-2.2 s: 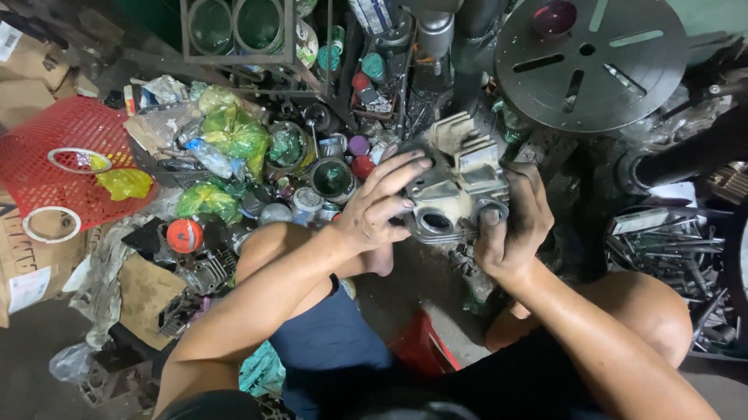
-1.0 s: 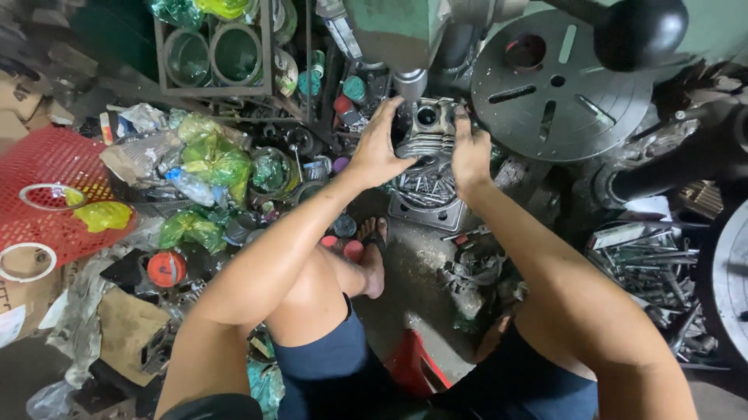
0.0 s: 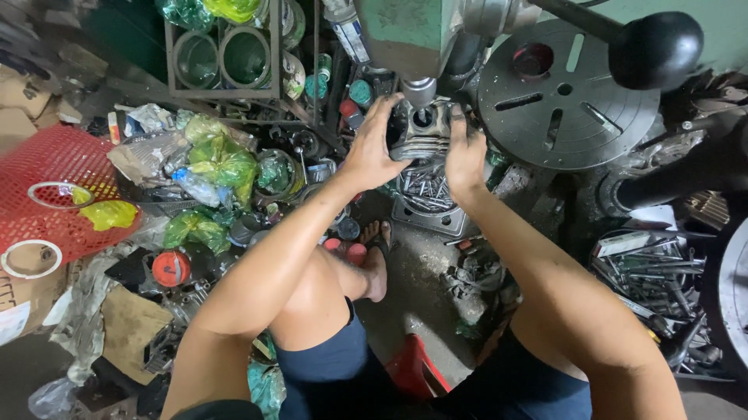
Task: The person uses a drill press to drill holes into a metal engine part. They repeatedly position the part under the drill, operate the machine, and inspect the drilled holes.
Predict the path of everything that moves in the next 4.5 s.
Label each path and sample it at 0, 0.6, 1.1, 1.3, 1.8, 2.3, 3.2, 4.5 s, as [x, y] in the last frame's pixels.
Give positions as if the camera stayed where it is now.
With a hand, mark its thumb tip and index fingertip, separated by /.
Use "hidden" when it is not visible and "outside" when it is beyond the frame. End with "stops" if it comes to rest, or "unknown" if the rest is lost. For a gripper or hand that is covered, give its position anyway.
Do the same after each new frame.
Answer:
right hand: [453, 105]/[444, 118] [454, 102]/[443, 120] [460, 105]/[452, 120] [457, 102]/[451, 115] [455, 107]/[443, 129] [458, 110]/[459, 127] [462, 108]/[449, 126] [457, 106]/[445, 123]

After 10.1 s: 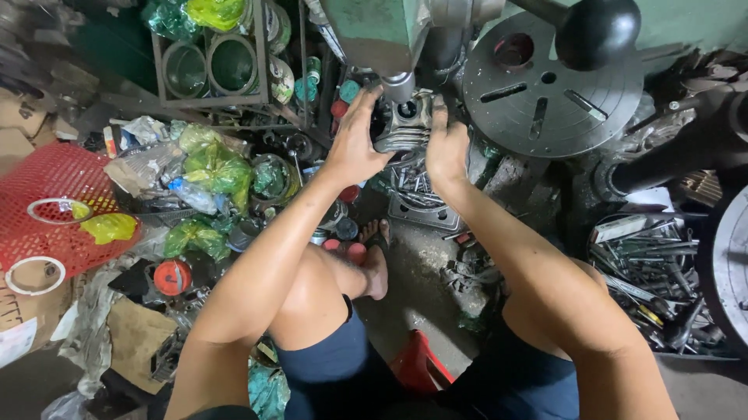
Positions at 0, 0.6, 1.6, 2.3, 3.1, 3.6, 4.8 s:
finned metal engine cylinder head: [407, 124] [405, 119] [416, 210] [425, 270] [430, 269] [429, 293] [414, 280]
left hand: [391, 153]/[383, 93] [394, 147]/[382, 87] [399, 228]/[407, 183] [413, 257]/[419, 225] [426, 263]/[439, 223] [431, 273]/[441, 234] [422, 272]/[414, 254]
right hand: [442, 105]/[433, 129] [439, 97]/[433, 119] [453, 200]/[455, 204] [467, 281]/[466, 259] [480, 286]/[464, 273] [488, 402]/[473, 310] [462, 298]/[454, 294]

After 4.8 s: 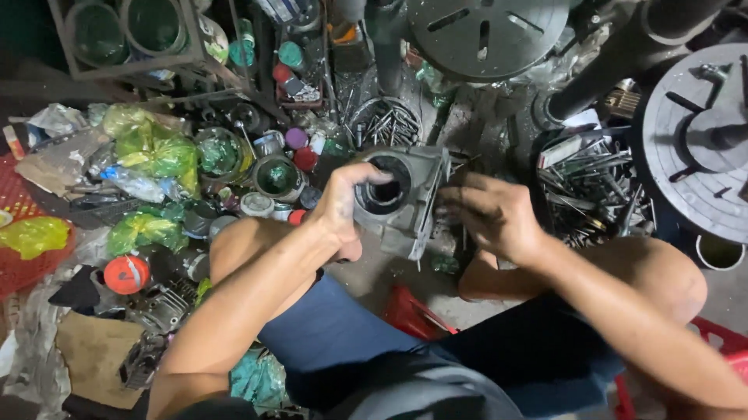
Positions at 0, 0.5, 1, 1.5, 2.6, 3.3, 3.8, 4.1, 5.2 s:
finned metal engine cylinder head: [401, 198] [407, 221] [404, 219] [408, 207] [409, 206] [411, 148] [444, 215] [422, 222] [399, 224]
left hand: [409, 184]/[395, 179] [402, 199]/[416, 158] [389, 202]/[398, 192] [386, 182]/[393, 183] [397, 193]/[394, 176] [413, 188]/[376, 114] [462, 309]/[416, 159] [434, 311]/[366, 187] [401, 289]/[337, 191]
right hand: [450, 204]/[442, 202] [459, 243]/[475, 199] [442, 243]/[456, 171] [473, 219]/[424, 147] [506, 160]/[426, 168] [455, 146]/[439, 165] [421, 154]/[407, 168] [426, 157]/[415, 177] [414, 150]/[406, 181]

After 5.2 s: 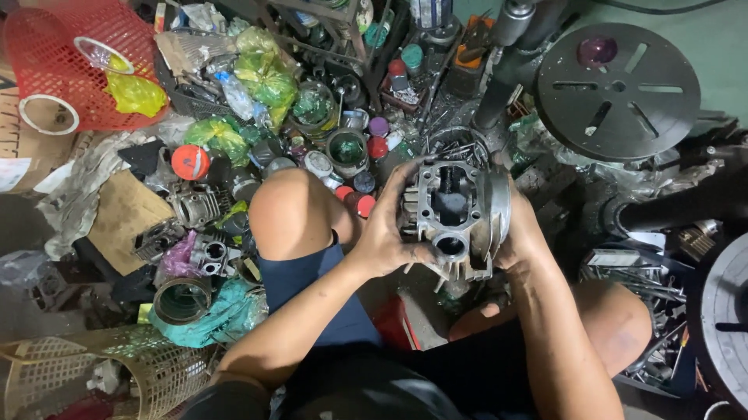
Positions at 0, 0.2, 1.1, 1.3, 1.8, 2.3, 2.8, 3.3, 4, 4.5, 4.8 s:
finned metal engine cylinder head: [453, 217] [456, 216] [465, 190] [484, 166] [485, 130] [476, 121] [491, 99] [499, 87] [500, 81] stops
left hand: [434, 265]/[419, 163] [440, 260]/[424, 160] [445, 221]/[444, 142] [464, 185]/[462, 127] [493, 141]/[469, 96] [467, 57]/[459, 89] [466, 62]/[470, 78] [471, 56]/[472, 76] stops
right hand: [499, 163]/[472, 190] [503, 166]/[477, 191] [507, 169]/[479, 183] [514, 147]/[485, 162] [532, 103]/[501, 121] [517, 116]/[522, 120] [531, 105]/[543, 94] [538, 67]/[543, 52] [544, 61]/[539, 46] stops

